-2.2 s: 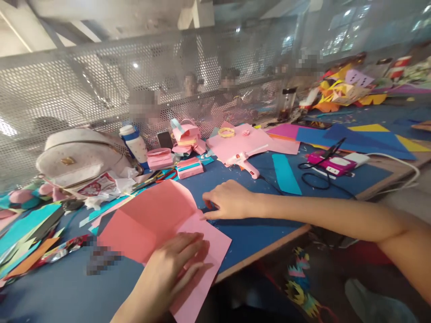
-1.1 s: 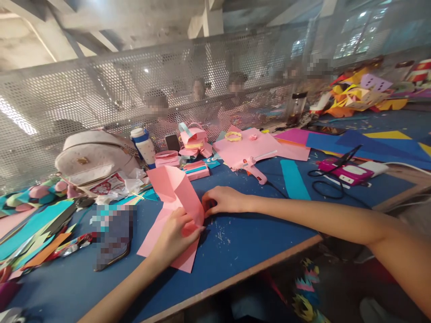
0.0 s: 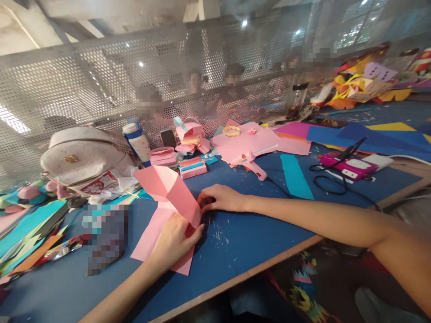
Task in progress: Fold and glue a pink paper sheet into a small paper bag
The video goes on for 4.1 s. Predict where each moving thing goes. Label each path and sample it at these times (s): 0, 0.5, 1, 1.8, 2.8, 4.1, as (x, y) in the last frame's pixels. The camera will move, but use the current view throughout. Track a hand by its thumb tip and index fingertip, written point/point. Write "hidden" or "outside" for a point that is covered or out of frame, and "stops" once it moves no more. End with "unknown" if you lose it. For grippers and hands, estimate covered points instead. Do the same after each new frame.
pink paper sheet: (168, 214) (167, 214) (168, 211) (194, 211) (201, 199) (196, 232)
left hand: (202, 223)/(195, 229) (190, 244)/(197, 237) (149, 213)/(151, 203) (173, 183)/(175, 175) (152, 246)/(163, 208) (163, 206)/(170, 197)
right hand: (200, 211)/(198, 208) (199, 213)/(192, 197) (185, 225)/(186, 179) (168, 163)/(166, 155) (216, 169)/(211, 167) (200, 198)/(209, 204)

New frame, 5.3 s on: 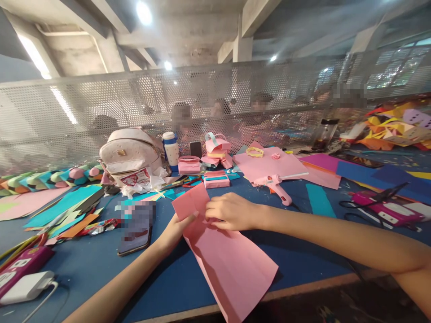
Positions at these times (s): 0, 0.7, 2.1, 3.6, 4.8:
pink paper sheet: (224, 251) (223, 254) (226, 254) (230, 257) (225, 260)
left hand: (199, 210)/(202, 205) (199, 211)/(195, 200) (199, 211)/(198, 205) (203, 222)/(203, 211) (204, 218)/(200, 207)
right hand: (212, 223)/(211, 222) (215, 214)/(217, 215) (222, 215)/(222, 215) (221, 219)/(219, 220) (216, 215)/(214, 219)

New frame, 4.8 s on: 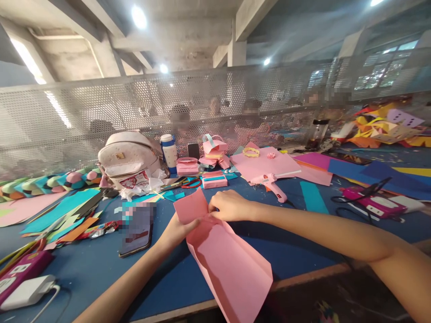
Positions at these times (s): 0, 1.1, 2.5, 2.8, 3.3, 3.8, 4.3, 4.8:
pink paper sheet: (224, 256) (210, 258) (210, 253) (229, 247) stops
left hand: (203, 217)/(200, 207) (204, 215)/(200, 208) (212, 208)/(209, 205) (209, 205)/(205, 203) (206, 206)/(203, 204) stops

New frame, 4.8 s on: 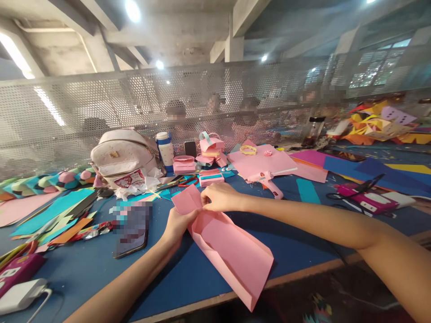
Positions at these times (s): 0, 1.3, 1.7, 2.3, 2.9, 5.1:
pink paper sheet: (224, 245) (206, 246) (193, 217) (196, 248) (190, 251) (181, 257)
left hand: (203, 208)/(198, 203) (195, 200)/(192, 203) (174, 184)/(183, 185) (207, 215)/(207, 204) (211, 222)/(214, 216) (214, 235)/(223, 218)
right hand: (205, 208)/(207, 207) (205, 208)/(208, 200) (206, 203)/(202, 190) (216, 217)/(204, 210) (229, 207)/(240, 214) (218, 235)/(212, 216)

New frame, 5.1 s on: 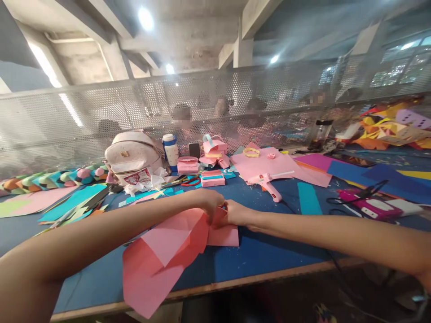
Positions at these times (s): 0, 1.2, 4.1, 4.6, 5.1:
pink paper sheet: (178, 247) (218, 200) (198, 210) stops
left hand: (210, 229)/(220, 215) (217, 239)/(225, 231) unknown
right hand: (213, 230)/(210, 213) (226, 221)/(222, 223) (205, 230)/(210, 233) (207, 228)/(210, 232) (207, 233)/(209, 234)

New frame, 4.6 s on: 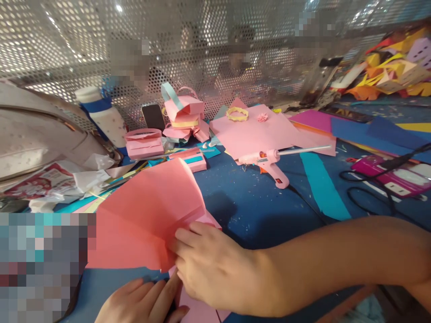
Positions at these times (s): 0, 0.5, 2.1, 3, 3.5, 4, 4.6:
pink paper sheet: (160, 233) (165, 231) (188, 237) (180, 229) (182, 233) (184, 237) (180, 242)
right hand: (182, 271)/(189, 274) (183, 273)/(188, 271) (194, 273)/(203, 281) (212, 274)/(209, 273) unknown

